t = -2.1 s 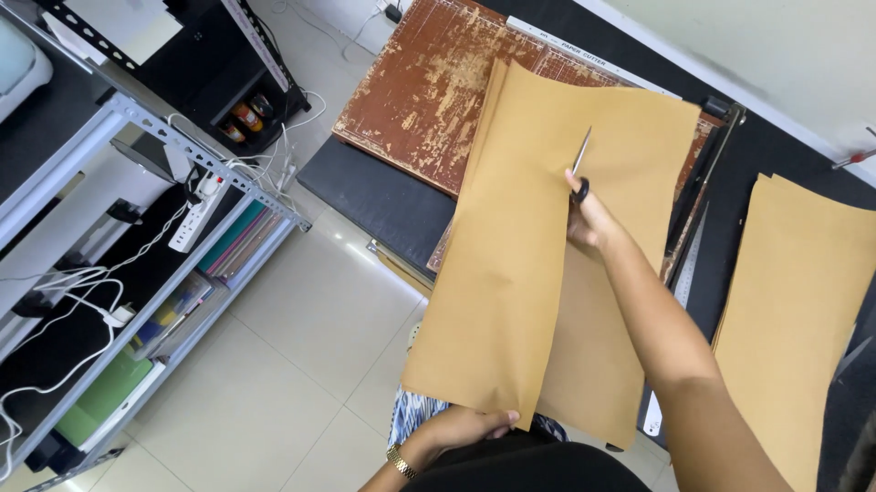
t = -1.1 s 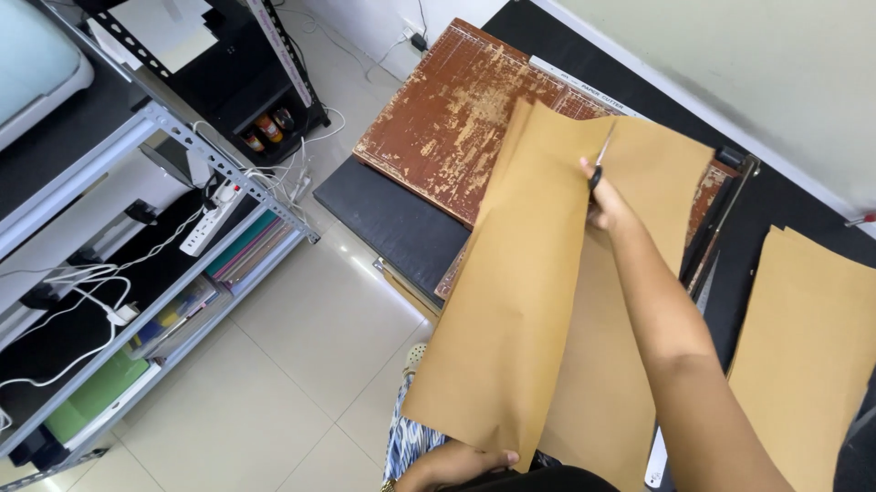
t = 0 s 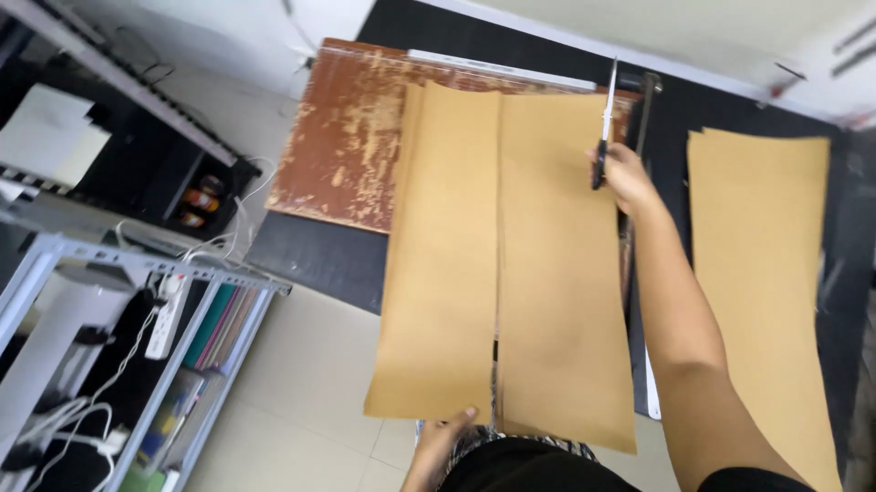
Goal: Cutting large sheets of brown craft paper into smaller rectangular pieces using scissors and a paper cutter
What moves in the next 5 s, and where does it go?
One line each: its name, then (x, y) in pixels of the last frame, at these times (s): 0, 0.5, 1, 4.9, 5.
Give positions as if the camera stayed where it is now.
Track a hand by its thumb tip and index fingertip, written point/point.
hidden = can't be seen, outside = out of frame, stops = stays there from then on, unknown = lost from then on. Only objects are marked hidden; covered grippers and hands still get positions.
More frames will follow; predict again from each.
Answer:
black-handled scissors: (604, 139) (695, 288) stops
stack of brown paper strips: (441, 253) (440, 226) (522, 247) (403, 204) (416, 202)
stack of brown paper strips: (561, 267) (561, 267) (609, 262) (454, 282) (436, 282)
stack of brown paper strips: (760, 294) (760, 294) (760, 294) hidden (660, 405)
left hand: (473, 410)/(472, 403) (424, 368)/(415, 356) (507, 400)/(489, 397) (291, 290)/(292, 288) (299, 290)/(297, 300)
right hand: (587, 152)/(594, 157) (691, 310)/(699, 308) (633, 322)/(646, 314) unknown

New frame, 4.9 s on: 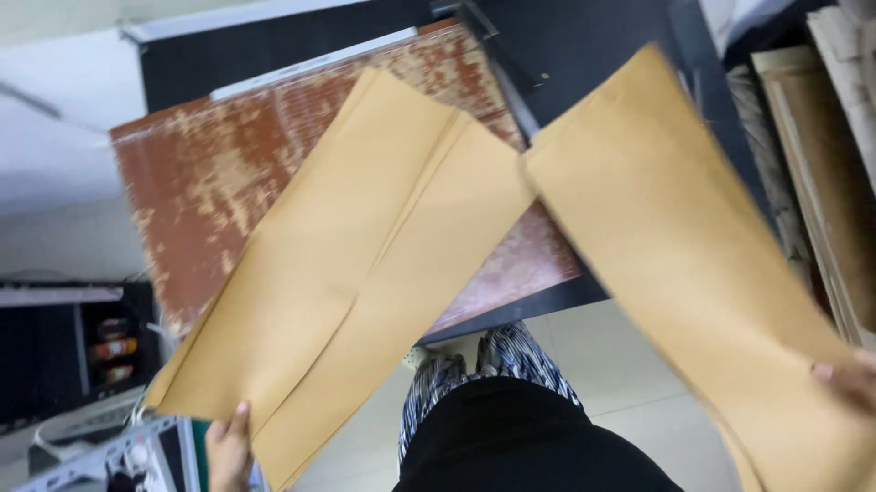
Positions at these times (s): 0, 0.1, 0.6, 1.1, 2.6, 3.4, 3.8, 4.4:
stack of brown paper strips: (301, 253) (311, 244) (387, 147) (384, 233) (247, 247) (276, 217) stops
stack of brown paper strips: (397, 287) (380, 299) (479, 163) (469, 224) (492, 209) (488, 257) (476, 295) (452, 157)
stack of brown paper strips: hidden (621, 289) (298, 225) (223, 210) (174, 143) stops
left hand: (246, 403)/(247, 398) (255, 396)/(260, 405) (364, 360)/(369, 350) (396, 367)/(398, 376) (210, 424)/(215, 405) (383, 367)/(370, 361) (344, 419)/(315, 403) (304, 359)/(288, 359)

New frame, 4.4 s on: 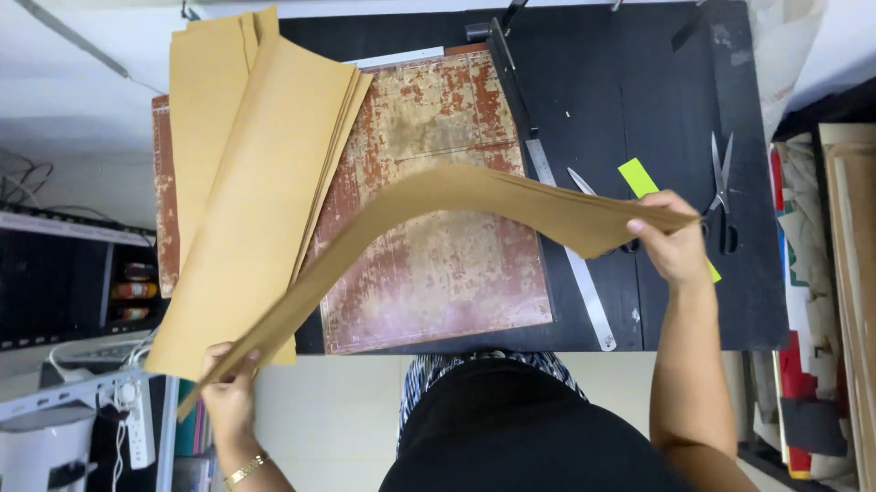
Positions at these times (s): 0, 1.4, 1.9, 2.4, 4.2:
stack of brown paper strips: (431, 191) (375, 179) (404, 130) (406, 115) (446, 97)
paper cutter blade arm: (513, 11) (513, 11) outside outside (684, 28)
left hand: (257, 352)/(243, 348) (226, 211)/(223, 214) (266, 125)/(266, 128) (279, 121)/(281, 128) (349, 96)/(354, 98)

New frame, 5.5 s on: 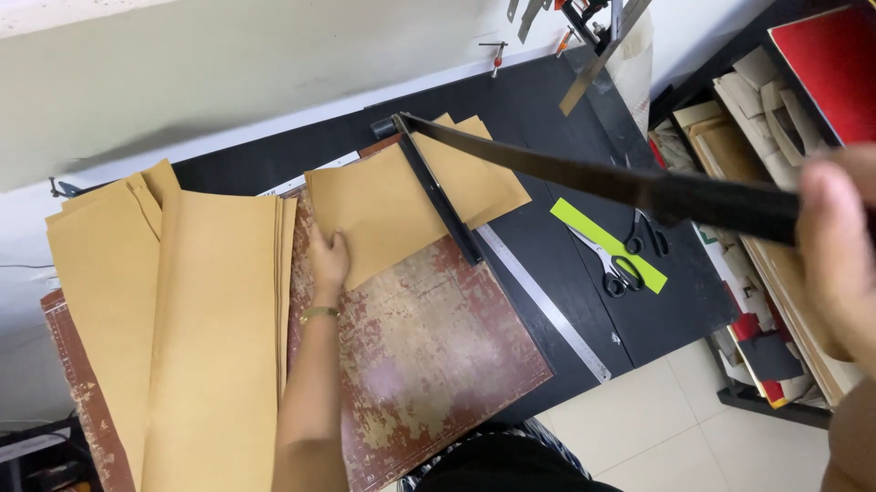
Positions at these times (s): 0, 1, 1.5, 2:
stack of brown paper strips: (390, 205) (391, 207) (412, 200) (412, 196)
paper cutter blade arm: (616, 184) (598, 277) (557, 301) (531, 315)
left hand: (335, 230)/(323, 212) (347, 222)/(336, 211) (377, 209)/(376, 204) (389, 201)/(387, 196)
right hand: (803, 207)/(788, 191) (734, 392)/(745, 368) unknown

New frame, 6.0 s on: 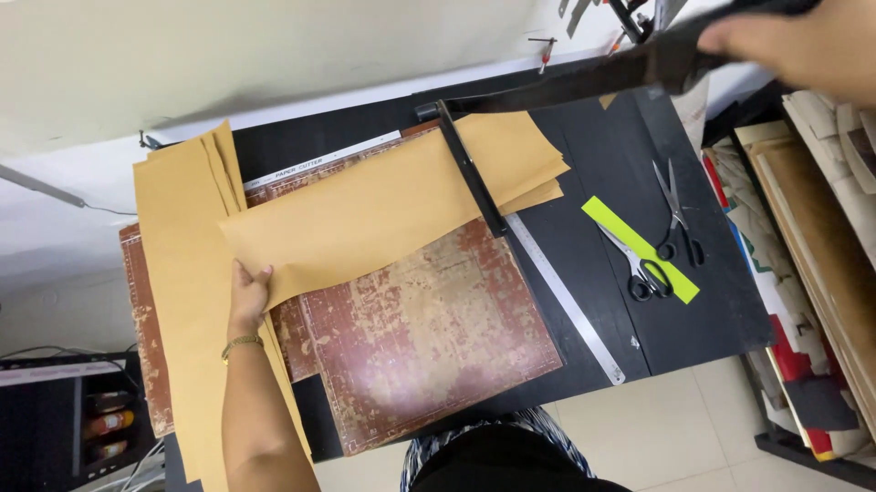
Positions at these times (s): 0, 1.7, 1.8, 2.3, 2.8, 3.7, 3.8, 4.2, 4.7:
stack of brown paper strips: (376, 212) (370, 217) (385, 211) (407, 184) (388, 196) (428, 184) stops
paper cutter blade arm: (630, 68) (634, 100) (633, 114) (628, 188) (535, 283) (628, 140) (624, 152) (575, 271) (562, 265)
left hand: (267, 264)/(249, 252) (268, 243)/(251, 223) (287, 235)/(258, 215) (329, 221)/(299, 209) (331, 220)/(313, 200) (379, 209)/(367, 187) (390, 201)/(376, 178) (394, 194)/(387, 177) (392, 194)/(380, 176)
right hand: (711, 47)/(737, 23) (808, 24)/(816, 58) unknown

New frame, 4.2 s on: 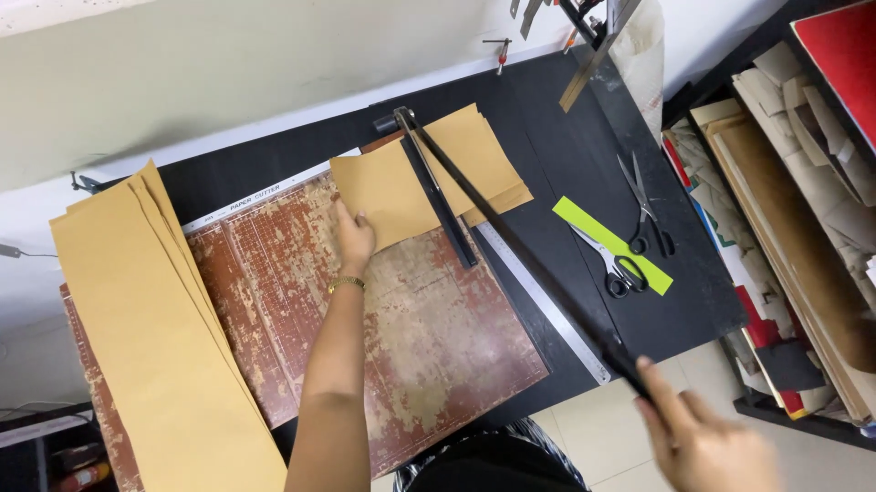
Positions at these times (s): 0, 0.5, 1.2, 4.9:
stack of brown paper strips: (394, 191) (388, 194) (416, 177) (422, 210)
stack of brown paper strips: (157, 335) (157, 335) (157, 335) (157, 376)
paper cutter blade arm: (547, 284) (534, 278) (591, 189) (371, 151)
left hand: (357, 214)/(348, 197) (356, 214)/(340, 195) (397, 196)/(383, 176) outside
right hand: (638, 400)/(647, 359) (629, 409)/(645, 390) (720, 194)/(752, 203) unknown

